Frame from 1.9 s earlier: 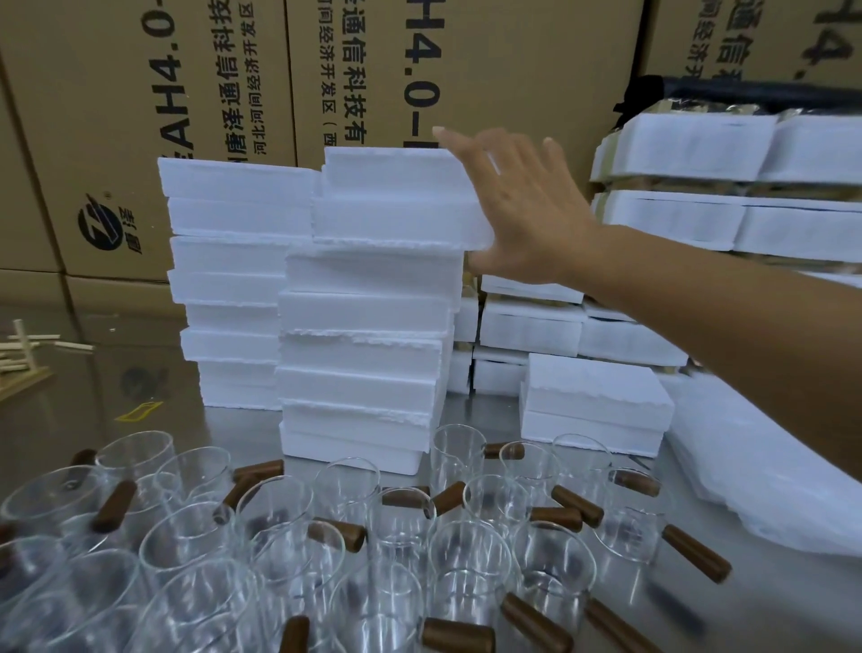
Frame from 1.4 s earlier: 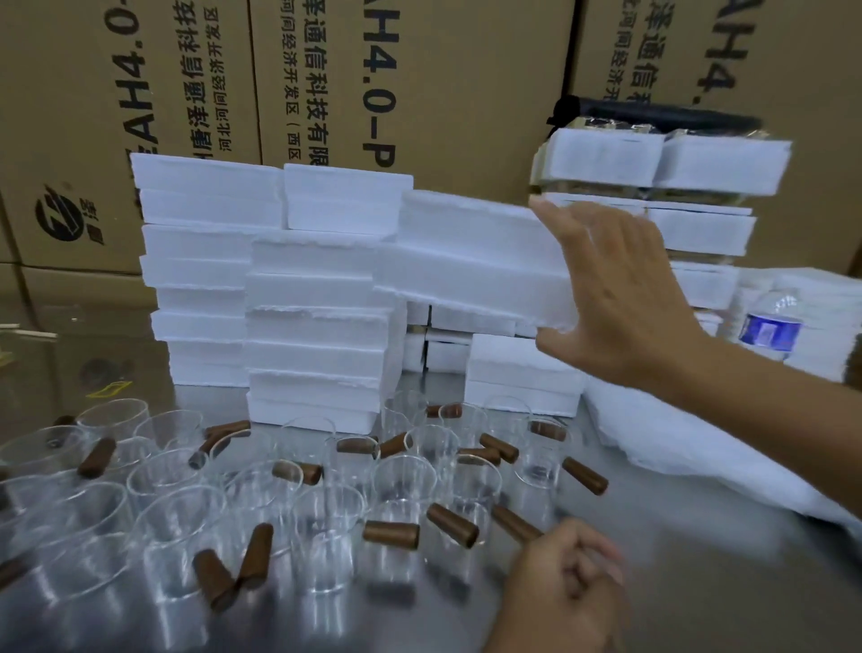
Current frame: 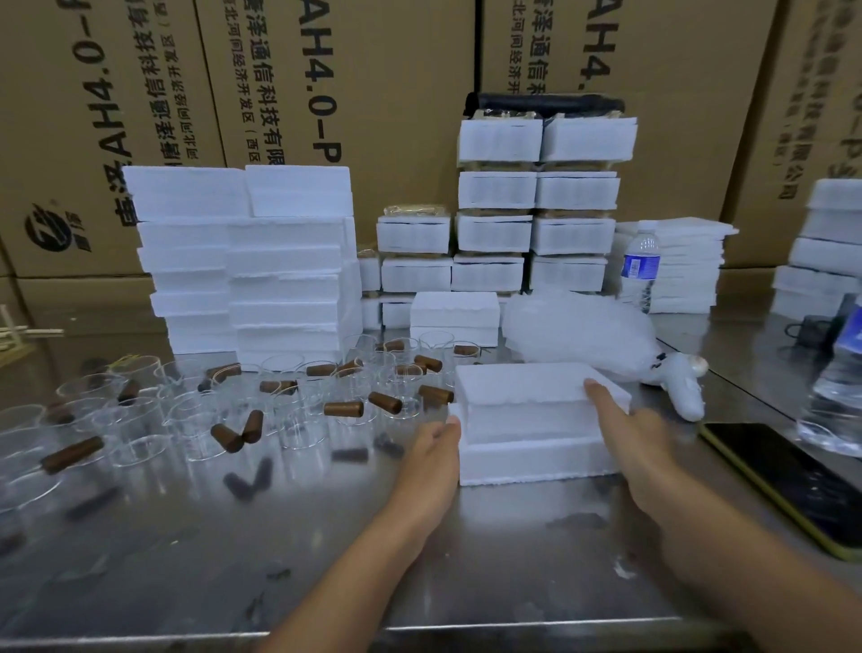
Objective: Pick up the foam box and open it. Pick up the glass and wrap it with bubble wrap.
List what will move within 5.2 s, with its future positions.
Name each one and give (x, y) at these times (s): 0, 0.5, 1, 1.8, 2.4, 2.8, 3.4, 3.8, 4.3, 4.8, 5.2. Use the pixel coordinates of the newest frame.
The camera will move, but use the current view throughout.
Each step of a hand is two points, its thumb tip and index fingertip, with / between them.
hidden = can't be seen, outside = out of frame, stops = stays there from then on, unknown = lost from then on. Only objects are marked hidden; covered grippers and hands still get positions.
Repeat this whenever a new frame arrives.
white foam box lid: (539, 400) (582, 360) (376, 395) (414, 453) (429, 440) stops
white foam box base: (539, 458) (569, 432) stops
glass cup with wooden handle: (401, 390) (401, 390) (401, 390) (401, 390) (418, 351) (439, 319) (403, 325) (407, 328) (397, 320) (336, 295) (425, 320)
clear bubble wrap bag: hidden hidden hidden hidden hidden hidden hidden (568, 327) (541, 296) (422, 380) (438, 379)
left hand: (450, 413)/(462, 419) (457, 395)/(464, 397) (279, 385)/(309, 381) (344, 440)/(345, 405) (363, 373)/(360, 355) (441, 297)/(453, 311) (397, 307)/(408, 307) (402, 308)/(413, 310) (386, 303)/(406, 306) (324, 285)/(362, 288) (435, 307)/(432, 305)
right hand: (589, 379)/(603, 403) (623, 334)/(646, 331) (370, 468)/(384, 370) (423, 377)/(430, 360) (450, 347)/(452, 360) (481, 317)/(476, 338) (560, 351)/(566, 335) (567, 349)/(582, 319) (558, 298)/(556, 299) (430, 403)/(428, 395) (483, 348)/(485, 308)

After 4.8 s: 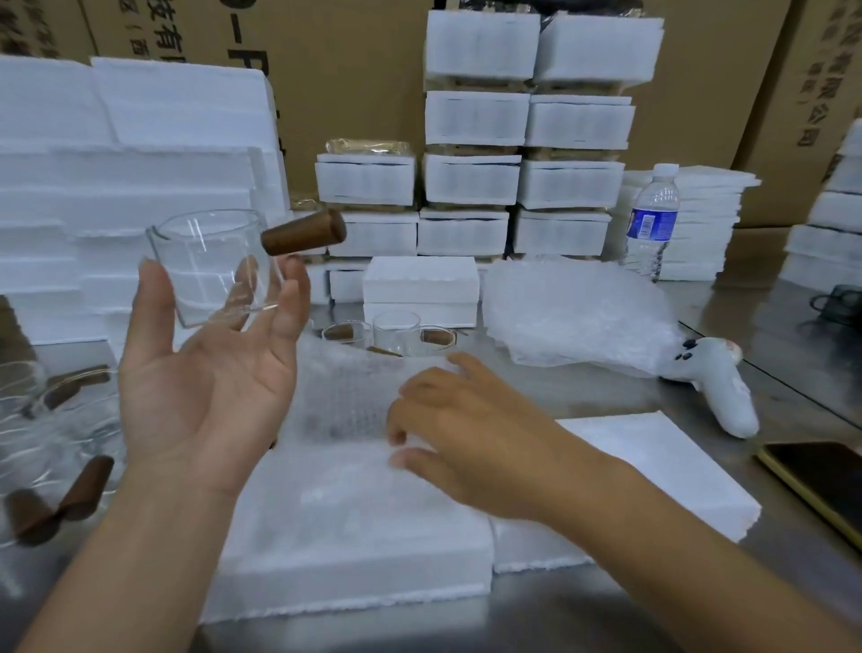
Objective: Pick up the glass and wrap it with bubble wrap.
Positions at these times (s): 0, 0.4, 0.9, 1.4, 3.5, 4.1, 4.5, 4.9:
glass cup with wooden handle: (215, 267) (367, 310) (476, 305) (499, 282) (395, 363) (350, 357) (365, 366) (415, 387)
clear bubble wrap bag: (364, 411) (387, 423) (387, 423) (355, 399) (461, 368) (417, 332) (446, 322) (487, 333)
left hand: (160, 250)/(258, 254) (373, 296)/(379, 284) (466, 407)/(434, 358) (427, 403)/(419, 423) (380, 336)/(420, 324) (313, 304)/(363, 296) (352, 316)/(386, 299) (408, 346)/(434, 324)
right hand: (379, 442)/(379, 424) (465, 357)/(468, 287) (536, 326)/(525, 322) (552, 315)/(540, 302) (459, 392)/(439, 389) (499, 353)/(503, 368) (568, 279)/(567, 299) (598, 266)/(569, 243)

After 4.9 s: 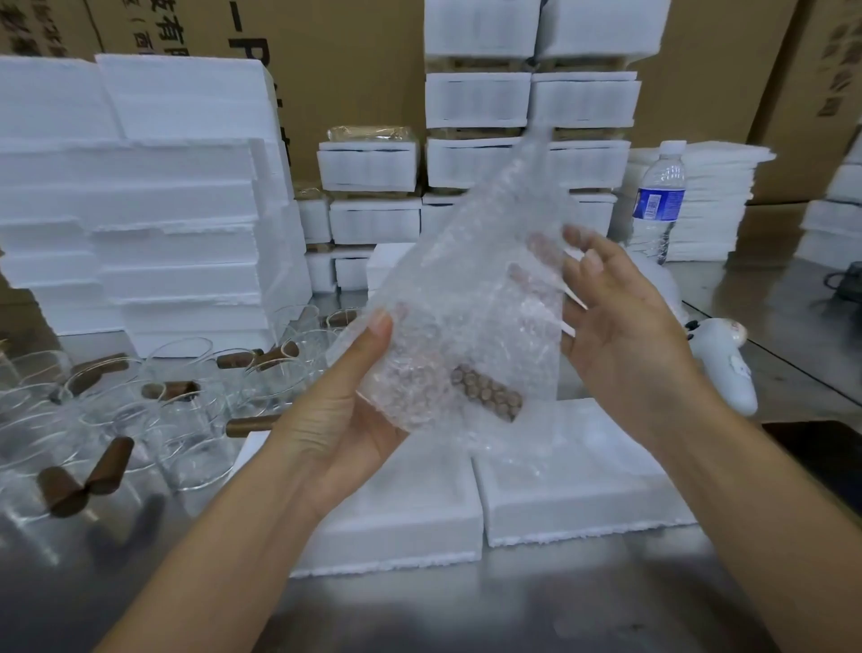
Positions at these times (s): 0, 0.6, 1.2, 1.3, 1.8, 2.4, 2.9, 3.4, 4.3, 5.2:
white foam box lid: (377, 501) (377, 501) (377, 501) (377, 501) (377, 501) (377, 501) (377, 501) (377, 501) (377, 501) (379, 531)
glass cup with wooden handle: (407, 370) (396, 345) (427, 370) (430, 373) (435, 386) (445, 392) (444, 397) (429, 382) (544, 411) (480, 447)
clear bubble wrap bag: (465, 316) (427, 299) (456, 317) (460, 320) (454, 348) (466, 362) (454, 386) (433, 379) (554, 410) (499, 444)
left hand: (395, 330)/(427, 310) (395, 314)/(389, 277) (462, 398)/(442, 340) (482, 408)/(458, 340) (496, 414)/(477, 352) (498, 442)/(460, 310) (496, 440)/(468, 364) (490, 423)/(435, 325) (492, 420)/(476, 352) (505, 553)/(499, 379)
right hand: (584, 249)/(559, 227) (481, 326)/(477, 325) (494, 315)/(491, 309) (483, 324)/(476, 304) (465, 369)/(461, 375) (465, 361)/(466, 309) (465, 359)/(480, 360) (450, 357)/(444, 412) (593, 352)/(587, 373) (653, 353)/(634, 352)

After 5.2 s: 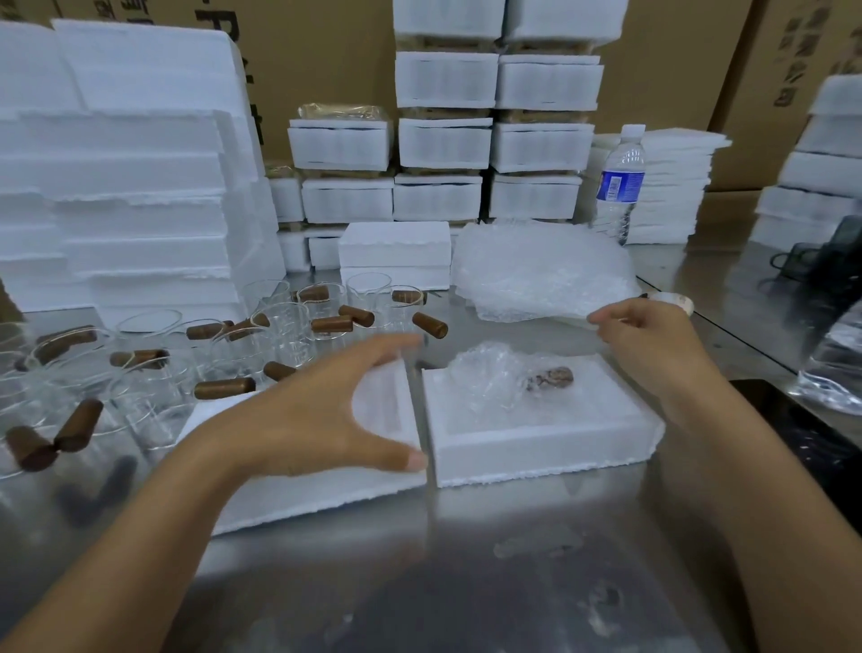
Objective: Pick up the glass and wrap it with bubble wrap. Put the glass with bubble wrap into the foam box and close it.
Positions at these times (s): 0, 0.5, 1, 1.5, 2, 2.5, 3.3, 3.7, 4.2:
white foam box lid: (323, 451) (257, 273) (482, 294) (487, 368) (487, 370) (482, 380) (478, 382) (479, 385) (473, 379)
white foam box base: (539, 424) (539, 424) (539, 424) (539, 424) (539, 424) (539, 424) (539, 424) (539, 424) (467, 467)
left hand: (445, 482)/(447, 334) outside (380, 325)/(361, 248) (413, 453)/(354, 286) (406, 458)/(365, 302) (388, 463)/(373, 326) (372, 385)/(375, 316) (376, 396)/(377, 328) (408, 481)/(366, 324)
right hand: (600, 319)/(583, 319) (542, 342)/(536, 355) (574, 257)/(536, 282) (546, 306)/(537, 326) (541, 310)/(526, 325) (536, 326)/(521, 334) (528, 354)/(501, 340) (524, 360)/(506, 347) (562, 353)/(543, 350)

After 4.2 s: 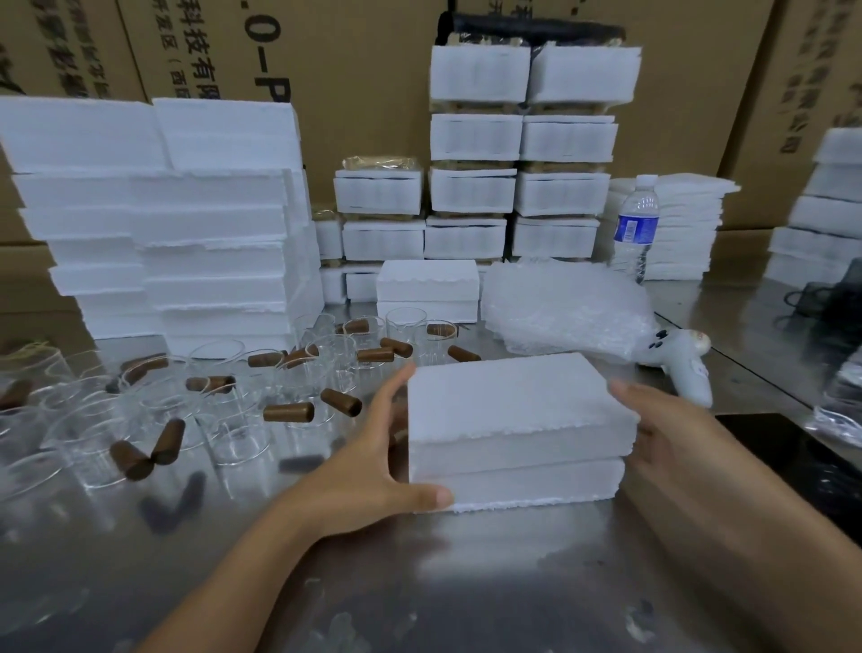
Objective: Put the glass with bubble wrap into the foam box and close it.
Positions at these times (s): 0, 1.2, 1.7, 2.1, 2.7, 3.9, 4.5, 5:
white foam box lid: (519, 408) (483, 373) (483, 355) (478, 245) hidden (428, 229) stops
white foam box base: (521, 482) (492, 438) (495, 420) (481, 301) hidden (429, 259) stops
left hand: (460, 497)/(419, 358) (439, 458)/(379, 331) (444, 450)/(360, 325) (450, 440)/(422, 365) unknown
right hand: (595, 387)/(576, 383) (546, 366)/(530, 366) (545, 352)/(536, 344) (532, 234)/(534, 237) unknown

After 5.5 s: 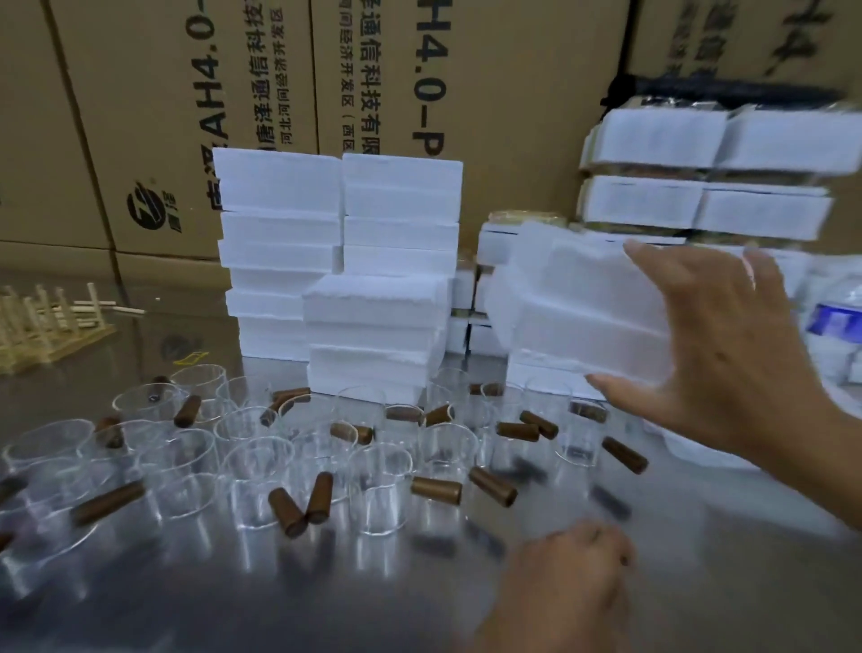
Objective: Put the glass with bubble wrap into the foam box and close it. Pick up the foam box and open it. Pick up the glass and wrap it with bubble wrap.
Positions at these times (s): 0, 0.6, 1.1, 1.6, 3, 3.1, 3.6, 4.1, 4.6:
white foam box lid: hidden (799, 539) (837, 589) outside (513, 638) (512, 630) (505, 619) outside outside
white foam box base: hidden (792, 635) outside outside stops
glass cup with wooden handle: (446, 462) (446, 462) (446, 462) (446, 462) (446, 462) (446, 462) (444, 458) (578, 400) (628, 439)

